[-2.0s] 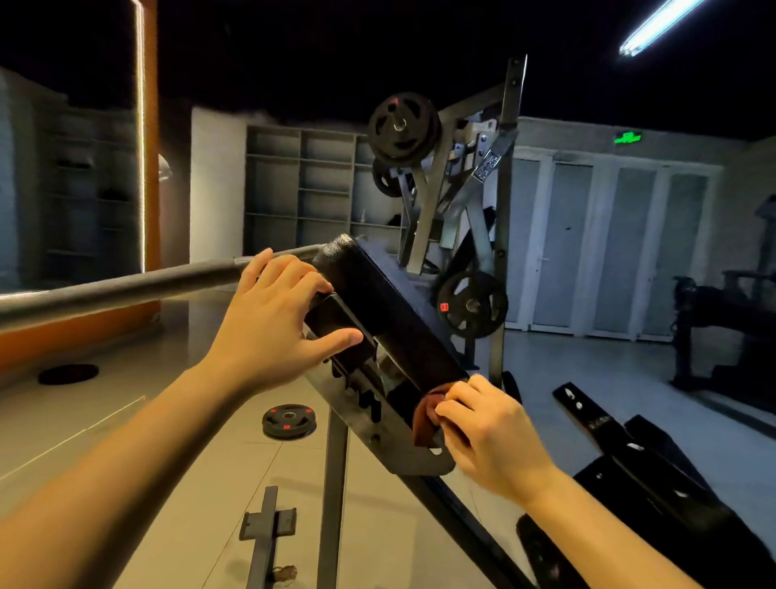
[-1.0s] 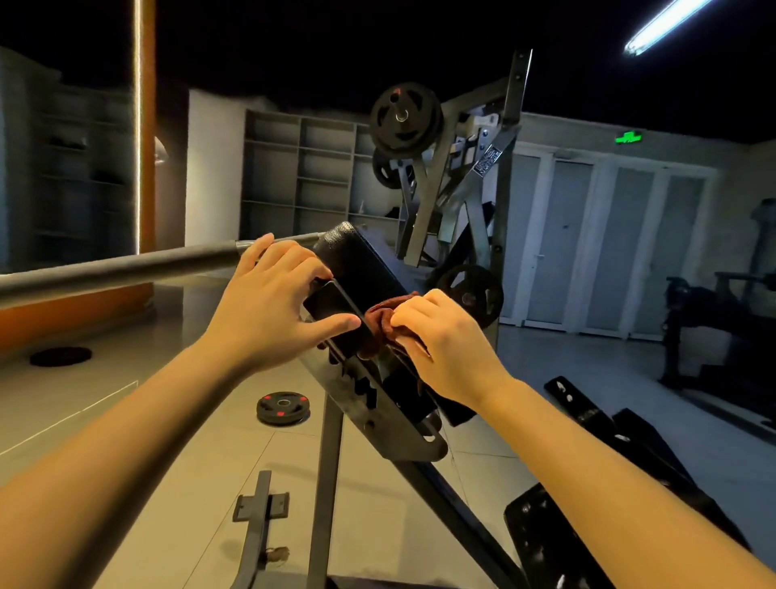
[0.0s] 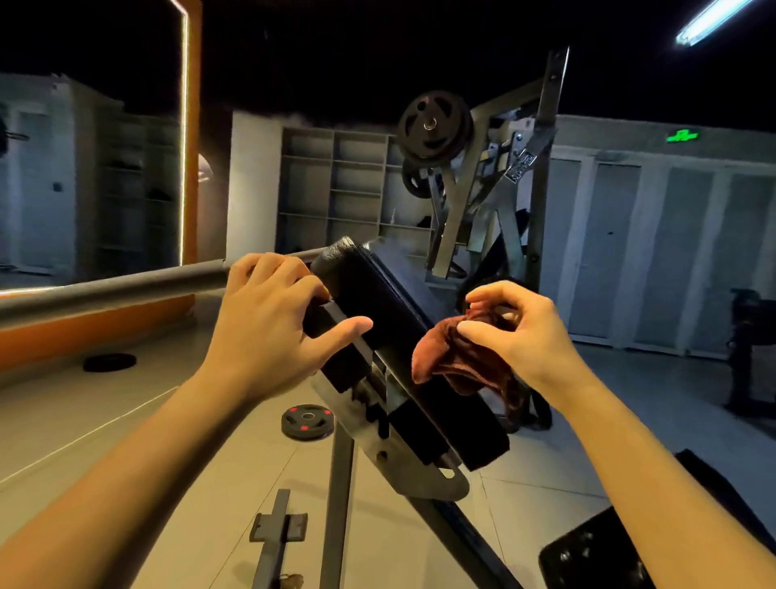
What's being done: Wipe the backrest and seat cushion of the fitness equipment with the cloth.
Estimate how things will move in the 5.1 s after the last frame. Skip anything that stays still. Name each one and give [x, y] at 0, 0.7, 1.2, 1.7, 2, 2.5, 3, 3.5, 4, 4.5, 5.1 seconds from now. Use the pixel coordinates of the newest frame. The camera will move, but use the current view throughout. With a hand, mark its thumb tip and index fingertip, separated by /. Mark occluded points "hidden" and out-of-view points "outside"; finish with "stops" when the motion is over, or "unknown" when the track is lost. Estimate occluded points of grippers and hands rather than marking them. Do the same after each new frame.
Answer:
red cloth: [461, 356] [421, 303] [416, 280] [454, 340] [428, 305] [447, 334] [463, 354] [443, 330] [420, 304] [392, 266] [384, 264]
left hand: [363, 309]/[325, 307] [344, 287]/[315, 316] [345, 230]/[335, 263] [362, 227]/[353, 239] [362, 236]/[355, 244] [368, 233]/[356, 244] [363, 236]/[353, 245] [386, 254]/[365, 232] [385, 275]/[362, 239] [389, 266]/[367, 236] [388, 263]/[363, 237]
right hand: [457, 328]/[464, 302] [414, 280]/[412, 283] [409, 265]/[431, 268] [455, 337]/[452, 338] [429, 302]/[427, 301] [446, 328]/[447, 335] [461, 351]/[460, 356] [444, 325]/[445, 332] [421, 302]/[421, 305] [393, 263]/[393, 266] [389, 265]/[389, 265]

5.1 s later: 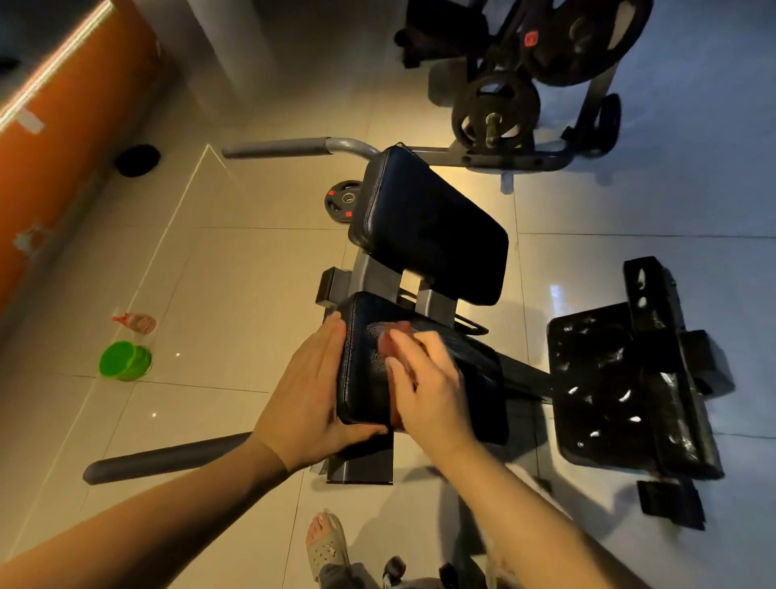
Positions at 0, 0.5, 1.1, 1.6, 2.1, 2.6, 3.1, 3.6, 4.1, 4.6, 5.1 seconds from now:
red cloth: [390, 344] [440, 357] [464, 363] [462, 390] [470, 368] [474, 356] [387, 352] [385, 374] [379, 352] [404, 337] [447, 355]
right hand: [397, 358]/[396, 333] [444, 358]/[446, 338] [463, 368]/[466, 354] [462, 395]/[462, 384] [468, 373]/[468, 360] [473, 358]/[470, 352] [386, 341]/[391, 325] [373, 395]/[374, 369] [377, 367]/[375, 350] [404, 328]/[405, 317] [449, 350]/[449, 341]

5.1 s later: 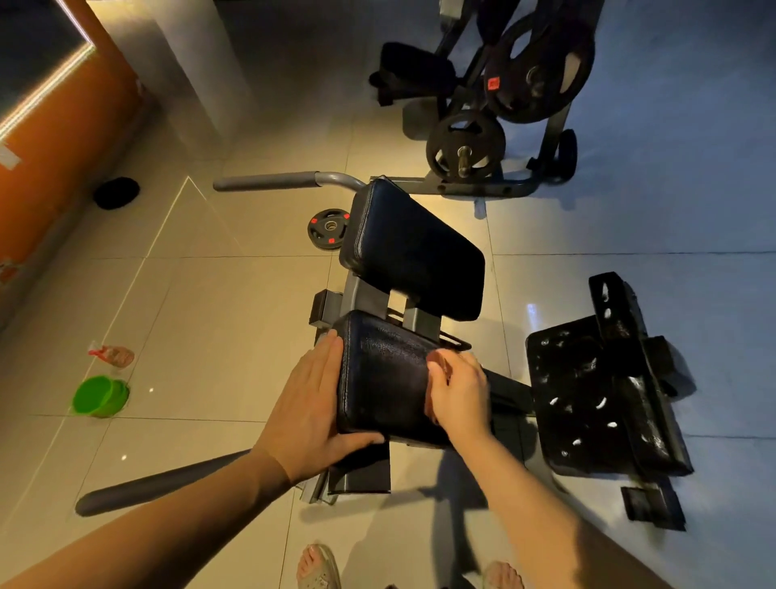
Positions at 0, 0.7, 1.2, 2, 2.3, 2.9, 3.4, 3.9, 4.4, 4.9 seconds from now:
red cloth: [435, 367] [476, 387] [473, 398] [376, 371] [447, 357] [391, 327] [400, 322] [426, 351] [427, 366] [437, 370]
left hand: [388, 431]/[351, 332] [374, 421]/[339, 327] [374, 421]/[338, 326] [374, 418]/[343, 324] [375, 422]/[341, 327] [374, 420]/[337, 325] [373, 419]/[336, 324] [372, 419]/[334, 324] [374, 418]/[335, 322] [375, 424]/[337, 328]
right hand: [436, 362]/[436, 354] [478, 389]/[477, 387] [476, 392]/[475, 387] [375, 383]/[372, 366] [445, 358]/[444, 354] [391, 331]/[389, 325] [400, 324]/[399, 320] [428, 354]/[425, 348] [428, 372]/[429, 362] [438, 372]/[438, 363]

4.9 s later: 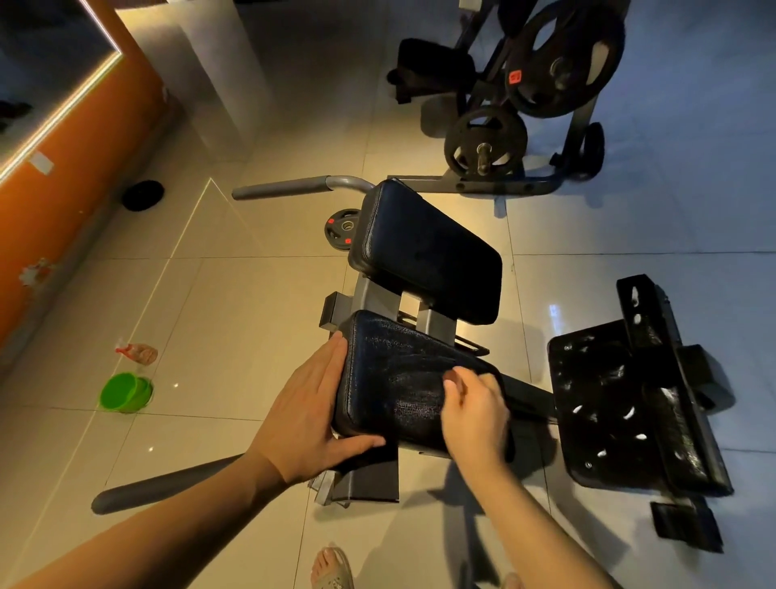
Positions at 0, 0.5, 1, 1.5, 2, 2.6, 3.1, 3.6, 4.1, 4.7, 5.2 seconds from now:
red cloth: [452, 379] [423, 348] [454, 350] [466, 362] [491, 402] [438, 402] [481, 500] [516, 472] [475, 415] [492, 405] [493, 381]
left hand: [385, 437]/[348, 335] [384, 430]/[348, 330] [386, 432]/[351, 330] [386, 431]/[352, 326] [386, 437]/[353, 333] [394, 447]/[360, 345] [393, 447]/[357, 346] stops
right hand: [453, 382]/[453, 372] [421, 351]/[420, 342] [454, 353]/[452, 350] [468, 365]/[467, 359] [492, 405]/[491, 396] [442, 407]/[436, 398] [502, 473]/[496, 469] [533, 451]/[536, 437] [485, 404]/[481, 392] [505, 387]/[504, 384] [495, 380]/[492, 375]

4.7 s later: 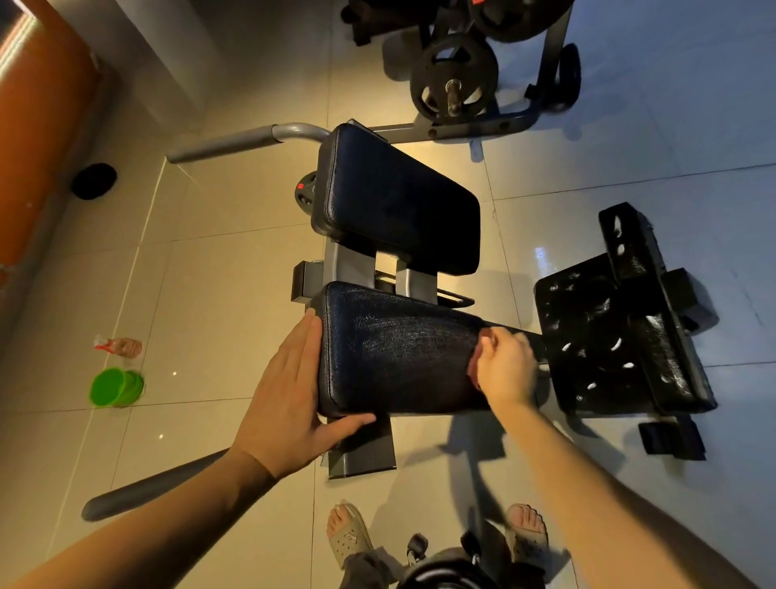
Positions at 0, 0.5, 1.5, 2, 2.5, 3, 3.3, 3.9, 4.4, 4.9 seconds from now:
red cloth: [478, 355] [477, 331] [479, 364] [486, 377] [463, 344] [449, 321] [420, 348] [390, 313] [370, 277] [348, 305]
right hand: [489, 335]/[488, 332] [479, 329]/[476, 325] [482, 362]/[479, 355] [488, 377]/[483, 369] [466, 341]/[462, 335] [453, 321]/[448, 315] [422, 360]/[416, 345] [390, 325]/[384, 312] [369, 277]/[363, 271] [347, 326]/[338, 319]

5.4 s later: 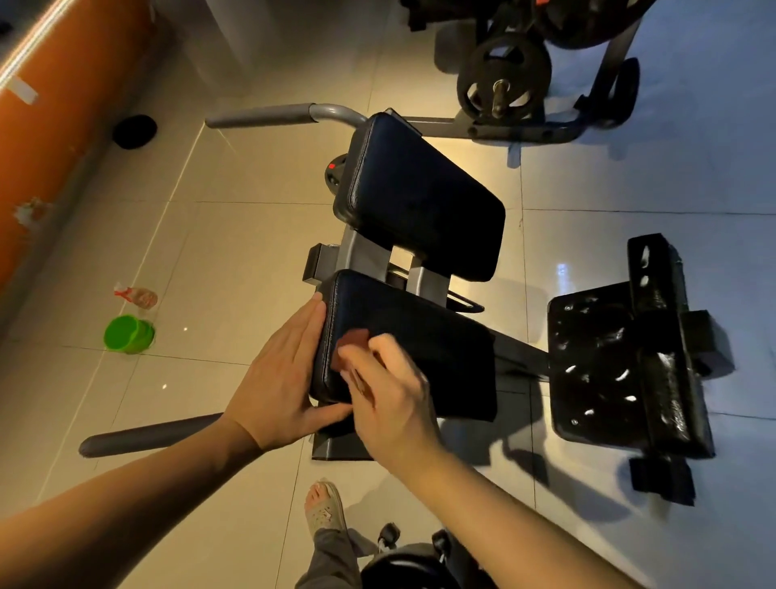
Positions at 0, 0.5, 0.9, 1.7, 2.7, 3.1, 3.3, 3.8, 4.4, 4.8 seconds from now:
red cloth: [350, 346] [369, 359] [358, 345] [475, 353] [478, 361] [462, 370] [446, 355] [429, 350] [398, 348] [449, 355]
right hand: [351, 368]/[343, 356] [368, 379]/[362, 367] [356, 364]/[349, 352] [478, 351]/[476, 342] [480, 359]/[477, 348] [458, 381]/[452, 369] [449, 357]/[443, 351] [430, 352]/[422, 345] [393, 352]/[400, 339] [449, 356]/[448, 347]

